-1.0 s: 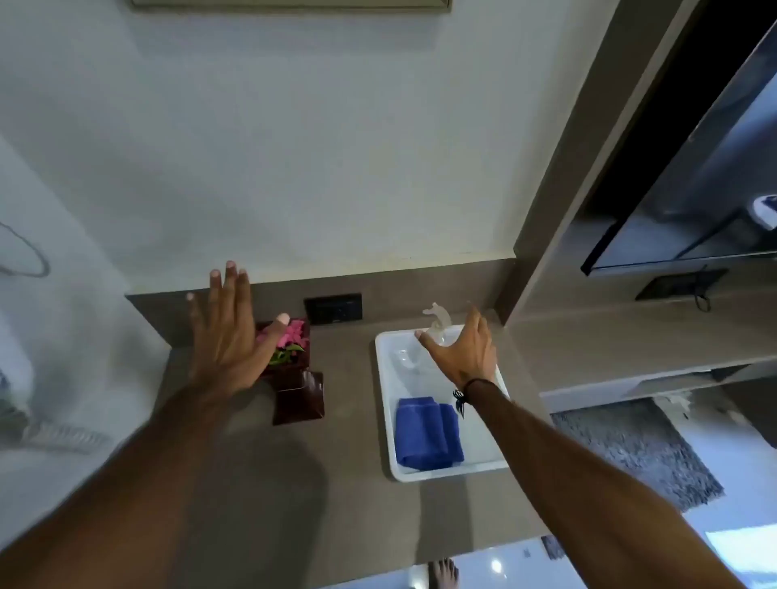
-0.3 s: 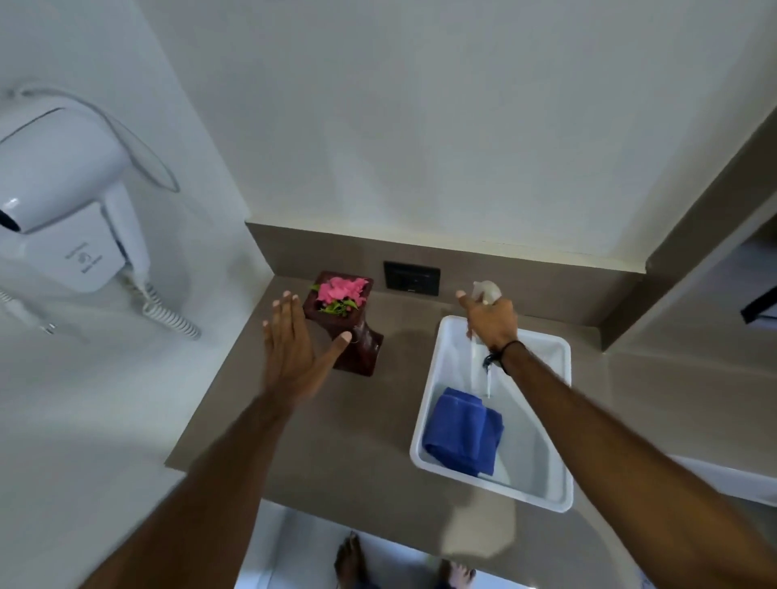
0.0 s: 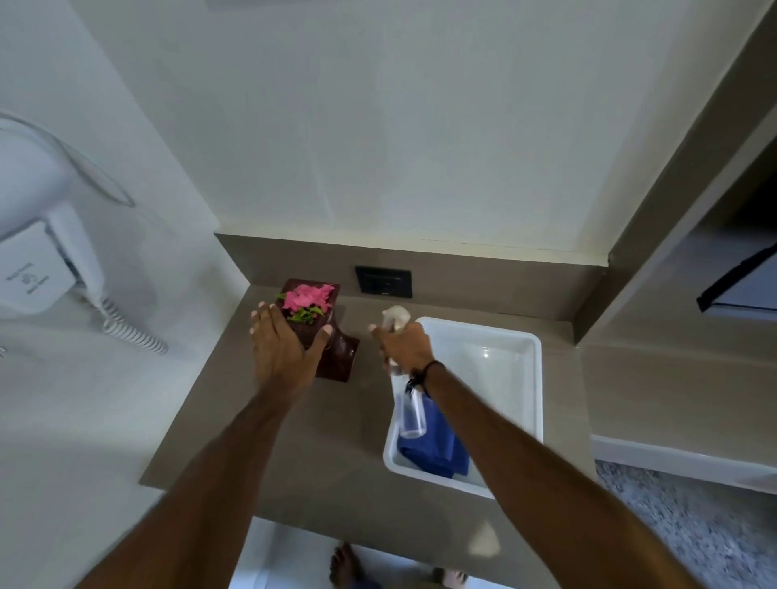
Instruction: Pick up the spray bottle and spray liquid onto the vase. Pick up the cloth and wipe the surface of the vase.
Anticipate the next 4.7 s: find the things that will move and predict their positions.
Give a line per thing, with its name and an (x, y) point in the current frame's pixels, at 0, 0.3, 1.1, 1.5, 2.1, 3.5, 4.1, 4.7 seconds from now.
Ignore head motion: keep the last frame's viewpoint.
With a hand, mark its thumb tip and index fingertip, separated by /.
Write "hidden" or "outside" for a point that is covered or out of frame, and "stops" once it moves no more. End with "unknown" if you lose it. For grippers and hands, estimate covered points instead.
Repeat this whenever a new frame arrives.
clear spray bottle: (404, 374) (382, 376) (451, 329) (466, 339) stops
blue cloth: (435, 442) (435, 442) (435, 442) (435, 442) (434, 431) (295, 302) (289, 303) (335, 324)
dark red vase with pink flowers: (319, 330) (319, 330) (319, 330) (319, 330) (319, 330) (282, 316) (275, 312) (283, 316)
left hand: (327, 329)/(269, 303) (314, 322)/(262, 301) (316, 323)/(261, 304) (325, 326)/(268, 306) (319, 325)/(268, 308) (270, 309)/(274, 311) (260, 306)/(262, 307) (268, 306)/(263, 306)
right hand: (370, 327)/(383, 342) (344, 330)/(363, 338) (431, 297)/(433, 316) (449, 309)/(450, 323) (431, 429)/(465, 411) (292, 312)/(292, 320) (285, 322)/(293, 298) (336, 346)/(341, 321)

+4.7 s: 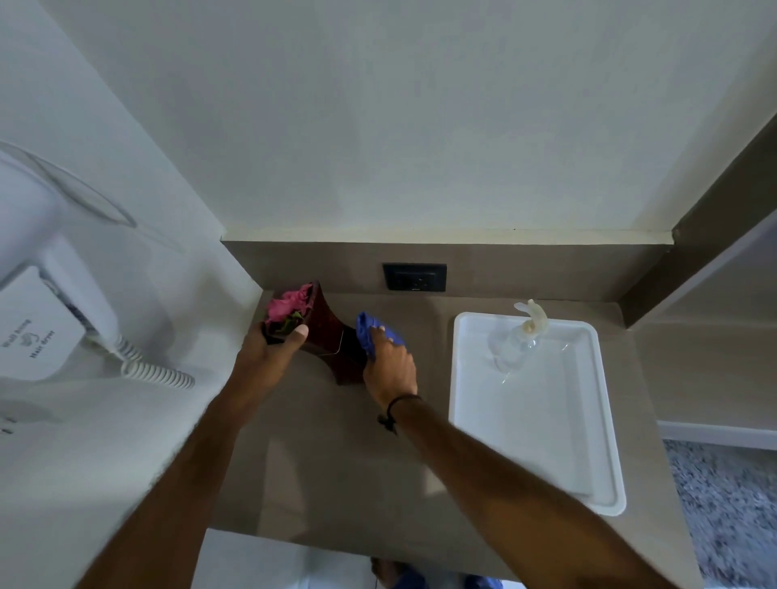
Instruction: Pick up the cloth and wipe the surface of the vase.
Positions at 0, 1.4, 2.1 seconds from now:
blue cloth: (375, 333) (355, 325) (489, 394)
dark red vase with pink flowers: (318, 332) (326, 334) (352, 348)
left hand: (304, 325)/(296, 323) (336, 325)/(305, 317) (460, 375)/(445, 342)
right hand: (377, 356)/(378, 327) (358, 315)/(358, 316) (487, 376)/(480, 364)

